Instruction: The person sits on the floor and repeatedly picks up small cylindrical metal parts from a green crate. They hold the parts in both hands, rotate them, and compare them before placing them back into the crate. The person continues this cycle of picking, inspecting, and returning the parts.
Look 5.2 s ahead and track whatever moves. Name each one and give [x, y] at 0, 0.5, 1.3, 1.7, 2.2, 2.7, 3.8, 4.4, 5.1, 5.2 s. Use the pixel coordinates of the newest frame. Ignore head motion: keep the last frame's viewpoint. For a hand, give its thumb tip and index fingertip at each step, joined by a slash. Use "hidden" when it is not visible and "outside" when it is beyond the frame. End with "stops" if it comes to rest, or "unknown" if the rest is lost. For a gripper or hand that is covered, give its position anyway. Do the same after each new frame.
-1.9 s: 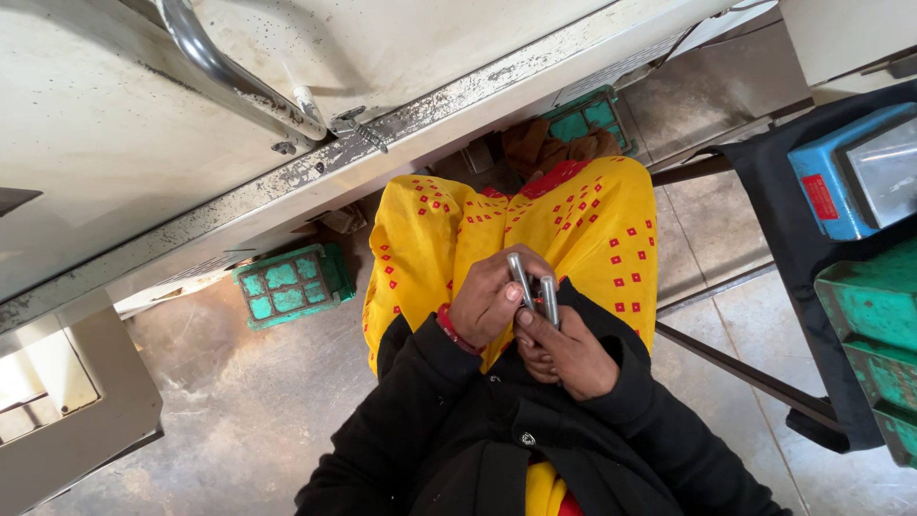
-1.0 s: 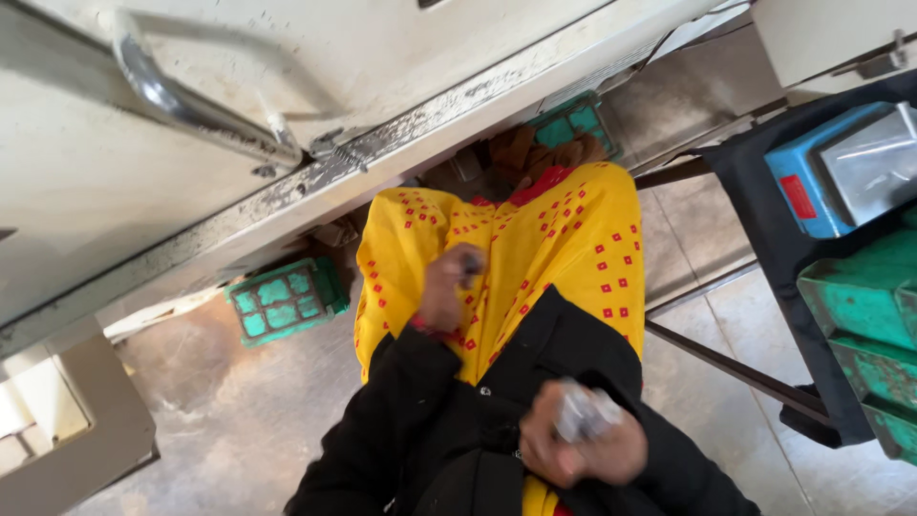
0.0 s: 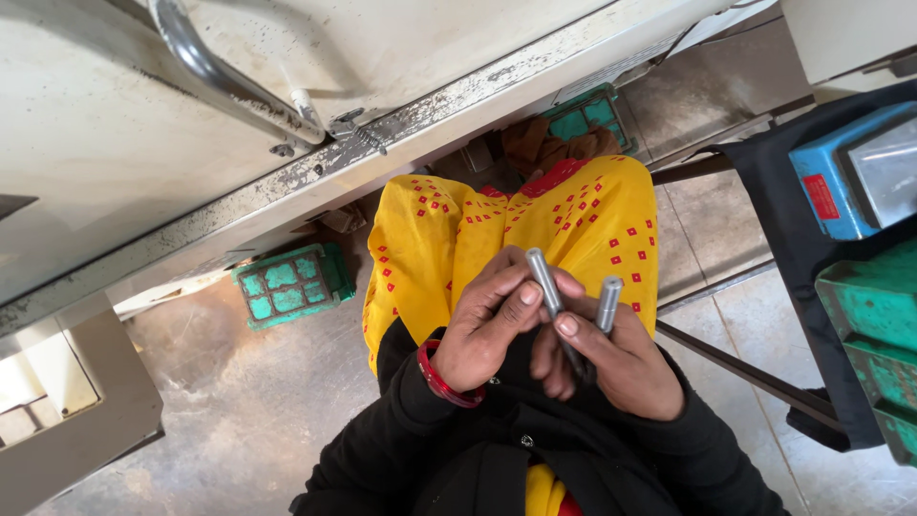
pair of machined steel shafts: [577, 312] [597, 289] outside outside outside outside [520, 268] [519, 281] [511, 291] [508, 290]
bright U-shaped snap gauge: [543, 282] [577, 299] outside outside outside hidden hidden hidden hidden hidden
left hand: [527, 288]/[565, 285] [570, 299]/[595, 250] [616, 280]/[631, 263] [616, 287]/[629, 271] [588, 308]/[603, 286] [460, 293]/[465, 275] [480, 242]/[507, 257] [467, 246]/[488, 255] [462, 248]/[485, 260] [467, 250]/[490, 265]
right hand: [566, 314]/[535, 316] [582, 310]/[577, 310] outside outside outside outside [512, 277]/[513, 247] [512, 296]/[503, 281] [501, 308]/[507, 292] [501, 302]/[500, 297]

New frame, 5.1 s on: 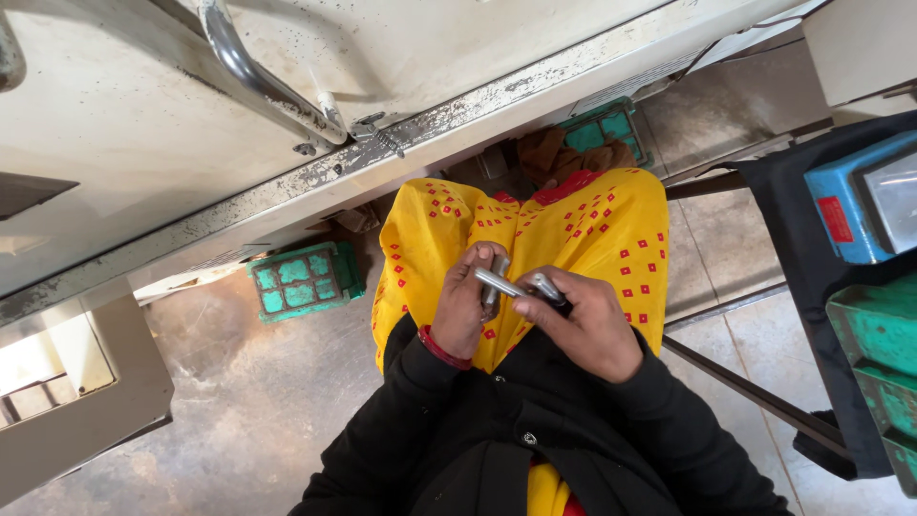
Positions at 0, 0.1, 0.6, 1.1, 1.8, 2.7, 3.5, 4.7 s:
pair of machined steel shafts: [530, 292] [526, 291] [533, 304] [548, 296] [527, 295] [524, 297] [552, 276] [538, 297]
small grey snap gauge: [493, 284] [496, 287] [501, 275] [501, 301] [493, 290] [499, 298] [498, 303] [497, 291]
left hand: [482, 249]/[504, 262] [487, 251]/[509, 267] [486, 251]/[504, 261] [527, 290]/[531, 272] [478, 254]/[503, 266] [486, 258]/[509, 274] [489, 267]/[513, 270] [484, 257]/[507, 270]
right hand: [519, 308]/[525, 293] [519, 303]/[518, 298] [505, 308]/[527, 302] [534, 304]/[522, 306] [527, 309]/[520, 296] [523, 315]/[527, 295] [536, 294]/[535, 281] [512, 313]/[529, 294]

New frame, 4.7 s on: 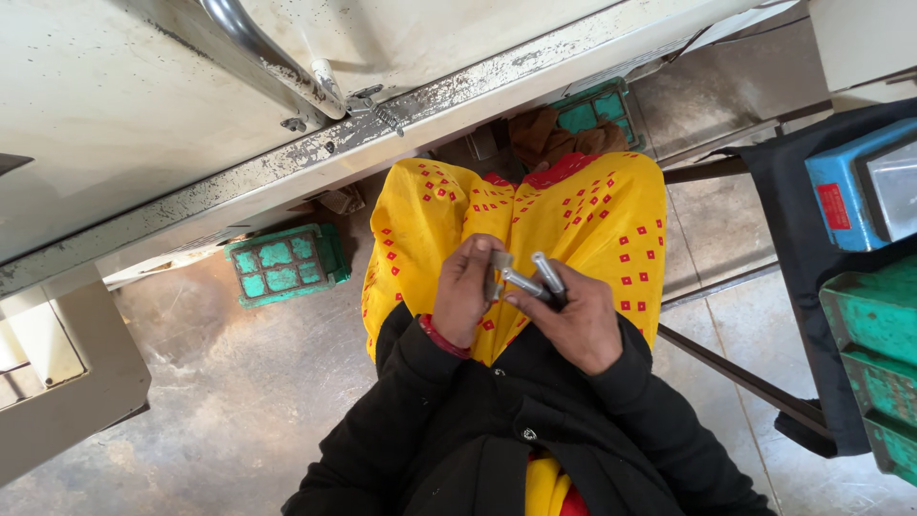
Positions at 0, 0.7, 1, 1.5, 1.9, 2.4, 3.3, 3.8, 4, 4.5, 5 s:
pair of machined steel shafts: [539, 282] [524, 284] [524, 258] [514, 280] [530, 282] [522, 281] [557, 267] [539, 289] [558, 308] [556, 327] [551, 243]
small grey snap gauge: [496, 275] [502, 279] [491, 279] [500, 297] [504, 277] [497, 287] [501, 306] [514, 339] [506, 339] [486, 336] [465, 334]
left hand: [483, 239]/[506, 254] [490, 242]/[511, 257] [479, 241]/[501, 256] [498, 251]/[517, 270] [491, 243]/[513, 261] [487, 245]/[509, 261] [508, 260]/[524, 263] [544, 301]/[548, 288] [558, 319]/[562, 292] [555, 334]/[563, 305] [483, 267]/[486, 234]
right hand: [512, 298]/[529, 279] [506, 302]/[520, 288] [531, 287]/[524, 254] [519, 302]/[531, 280] [509, 303]/[536, 284] [522, 297]/[520, 282] [539, 277]/[536, 286] [531, 313]/[520, 306] [532, 316]/[513, 292] [525, 328]/[509, 293] [544, 244]/[532, 245]

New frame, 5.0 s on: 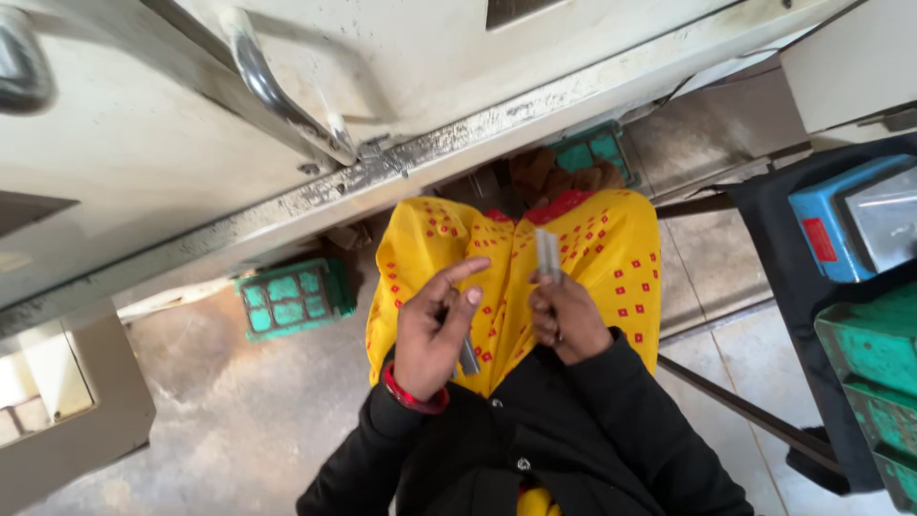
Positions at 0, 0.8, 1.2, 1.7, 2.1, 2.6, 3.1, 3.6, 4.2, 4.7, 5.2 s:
pair of machined steel shafts: [549, 268] [530, 342] [500, 296] [519, 318] [516, 318] [561, 318] outside outside hidden hidden hidden
small grey snap gauge: [466, 353] [445, 341] [434, 335] [474, 348] [473, 346] [578, 369] [642, 372] [561, 338] [560, 323] [654, 308] outside
left hand: [482, 288]/[485, 258] [544, 354]/[544, 319] [431, 271]/[467, 271] [475, 284]/[507, 293] [471, 282]/[503, 291] [550, 310]/[563, 296] [603, 311]/[610, 294] [538, 290]/[543, 283] [534, 284]/[539, 269] [583, 309]/[598, 280] [477, 263]/[479, 233]
right hand: [541, 269]/[530, 270] [497, 353]/[483, 318] [512, 331]/[522, 292] [513, 338]/[521, 305] [509, 336]/[512, 304] [572, 335]/[560, 314] outside outside outside [635, 326]/[633, 318] outside/[915, 118]

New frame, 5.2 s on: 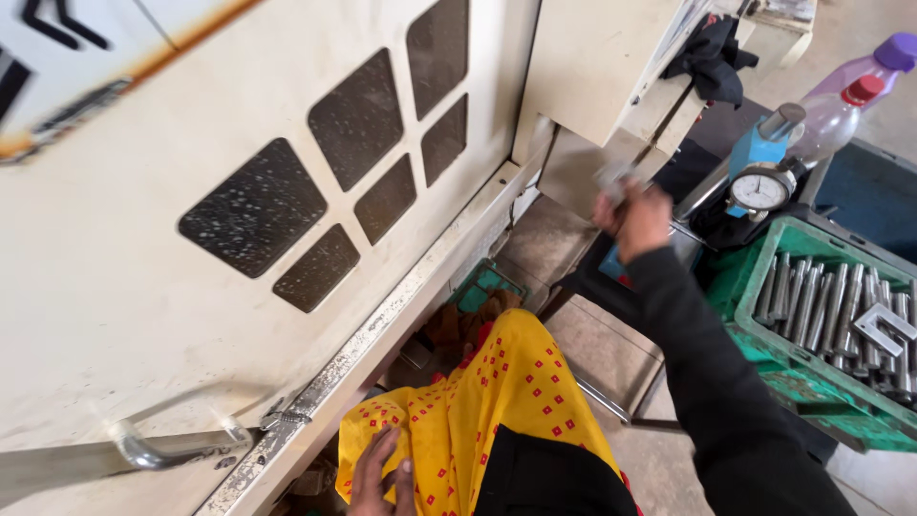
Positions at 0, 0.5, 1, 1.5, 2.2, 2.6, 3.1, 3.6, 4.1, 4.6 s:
small grey snap gauge: [616, 182] [644, 116] [647, 117] [647, 117] [647, 117] [647, 117] [647, 117] [647, 117] [647, 117] hidden
pair of dull steel shafts: hidden hidden hidden hidden hidden [862, 281] [877, 302] [870, 312] [532, 318] [366, 413]
left hand: [406, 459]/[395, 432] [368, 449]/[357, 432] [336, 421]/[331, 396] [323, 417]/[322, 397] [332, 413]/[332, 397] [331, 413]/[332, 400] [333, 418]/[331, 404] [304, 447]/[303, 412] [285, 471]/[283, 427] [264, 497]/[280, 437]
right hand: [623, 192]/[610, 187] [638, 122]/[630, 137] [622, 307]/[621, 310] [777, 304]/[794, 306] [833, 295]/[876, 296] [850, 279]/[871, 268] [903, 281]/[907, 279] [868, 297]/[871, 296] [532, 322]/[532, 310] [347, 430]/[342, 416]

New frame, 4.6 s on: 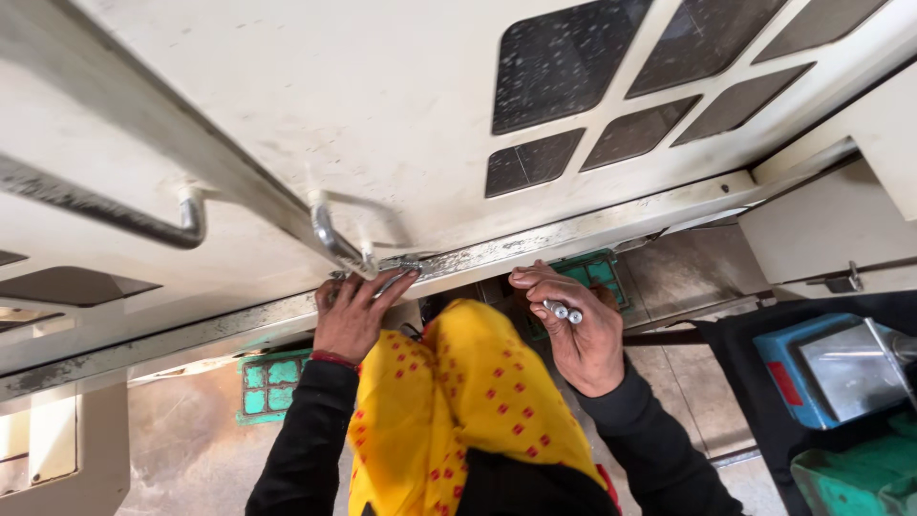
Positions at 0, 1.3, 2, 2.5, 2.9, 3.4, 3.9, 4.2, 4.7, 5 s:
pair of dull steel shafts: [560, 310] [431, 395] [431, 373] [435, 366] [435, 367] [431, 366] [432, 366] [435, 366] [429, 367] [426, 370]
left hand: [366, 307]/[410, 273] [413, 372]/[430, 356] [422, 364]/[426, 349] [426, 359]/[427, 343] [427, 360]/[427, 343] [427, 360]/[425, 342] [426, 360]/[425, 345] [425, 359]/[426, 345] [420, 361]/[421, 346] [417, 362]/[418, 346]
right hand: [536, 311]/[533, 296] [434, 406]/[436, 392] [440, 378]/[433, 374] [443, 370]/[437, 363] [441, 370]/[436, 363] [440, 370]/[434, 365] [442, 370]/[437, 364] [443, 370]/[439, 362] [436, 375]/[431, 368] [433, 376]/[427, 371]

